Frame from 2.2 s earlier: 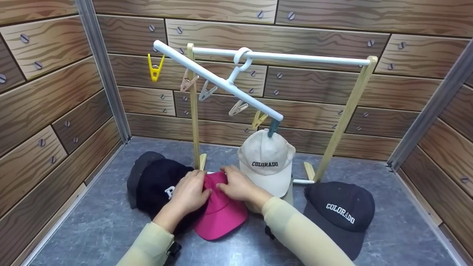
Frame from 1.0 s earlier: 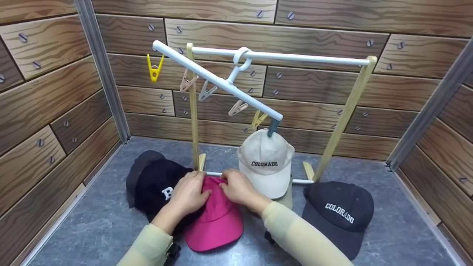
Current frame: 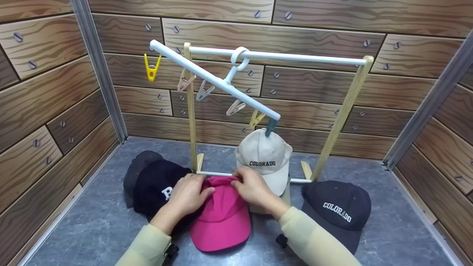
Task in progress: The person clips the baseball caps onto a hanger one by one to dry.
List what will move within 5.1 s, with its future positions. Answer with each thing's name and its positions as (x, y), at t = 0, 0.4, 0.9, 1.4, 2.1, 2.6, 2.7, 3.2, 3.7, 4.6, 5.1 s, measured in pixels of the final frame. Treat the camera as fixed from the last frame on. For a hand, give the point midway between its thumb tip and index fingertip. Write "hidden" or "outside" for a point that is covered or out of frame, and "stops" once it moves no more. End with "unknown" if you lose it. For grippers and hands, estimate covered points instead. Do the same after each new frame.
pink baseball cap: (221, 213) (224, 212) (229, 212) (234, 212) (239, 213) (237, 214) (237, 214) (237, 213) (237, 213) (243, 212) (246, 214)
left hand: (220, 185) (220, 188) (222, 187) (226, 187) (232, 187) (234, 186) (235, 186) (237, 182) (239, 181) (244, 184) (245, 188)
right hand: (240, 183) (246, 184) (251, 184) (257, 181) (260, 181) (261, 183) (262, 184) (264, 183) stops

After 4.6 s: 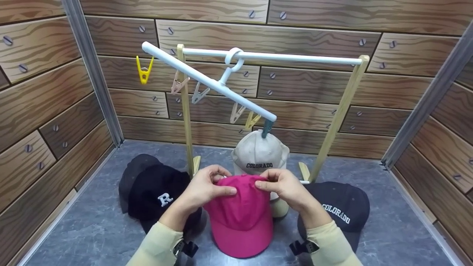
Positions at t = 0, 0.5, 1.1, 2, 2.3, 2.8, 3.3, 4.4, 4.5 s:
pink baseball cap: (240, 215) (243, 217) (245, 218) (243, 216) (240, 214) (238, 211) (239, 203) (240, 182) (241, 180)
left hand: (241, 186) (242, 190) (245, 192) (248, 185) (246, 183) (245, 180) (247, 174) (245, 152) (245, 151)
right hand: (263, 187) (263, 188) (264, 187) (262, 185) (260, 184) (259, 182) (261, 177) (261, 156) (261, 155)

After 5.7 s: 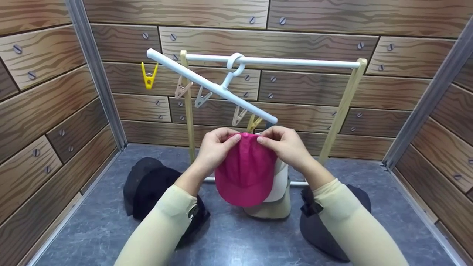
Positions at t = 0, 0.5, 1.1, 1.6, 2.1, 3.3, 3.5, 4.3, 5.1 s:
white hanger with colored clips: (214, 88) (214, 88) (214, 88) (214, 88) (214, 88) (215, 88) (214, 87) (216, 90) (224, 91)
right hand: (265, 143) (264, 139) (263, 135) (262, 131) (261, 130) (256, 128) (255, 127) (260, 125) (260, 121)

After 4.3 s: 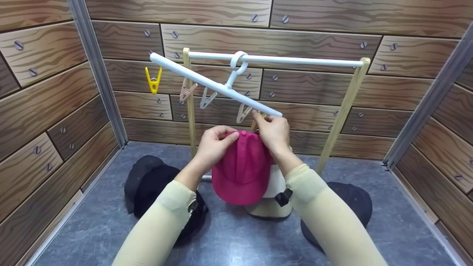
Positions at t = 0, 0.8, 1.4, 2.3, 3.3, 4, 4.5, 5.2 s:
pink baseball cap: (241, 168) (242, 169) (248, 170) (252, 171) (253, 173) (253, 168) (254, 166) (251, 165)
white hanger with colored clips: (219, 88) (227, 89) stops

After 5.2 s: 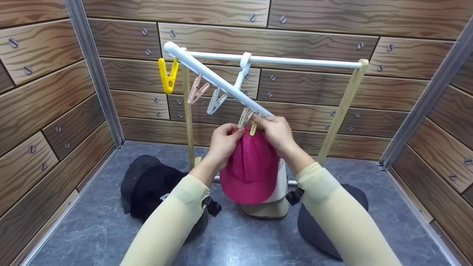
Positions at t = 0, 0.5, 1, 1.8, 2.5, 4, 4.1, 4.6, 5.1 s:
left hand: (252, 134) (251, 135) (248, 134) (242, 138) (238, 146) (239, 166) (239, 168) (240, 174) (242, 179)
right hand: (261, 127) (263, 129) (261, 128) (263, 133) (266, 140) (277, 163) (277, 165) (280, 170) (285, 172)

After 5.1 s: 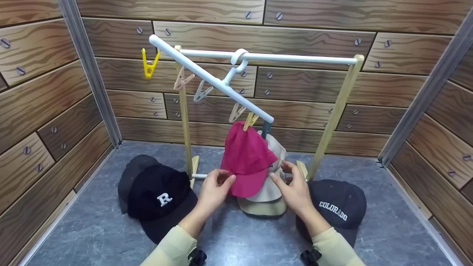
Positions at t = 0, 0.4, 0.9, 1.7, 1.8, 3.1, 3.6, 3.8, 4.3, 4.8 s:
khaki baseball cap: (262, 207) (262, 207) (262, 207) (262, 207) (262, 207) (263, 208) (262, 209) (262, 211) (264, 216) (267, 216)
left hand: (240, 177) (241, 182) (246, 190) (250, 204) (251, 205) (249, 206) (246, 206) (245, 206) (246, 208) (248, 209)
right hand: (283, 170) (288, 173) (294, 177) (291, 185) (290, 186) (292, 188) (287, 189) (287, 194) stops

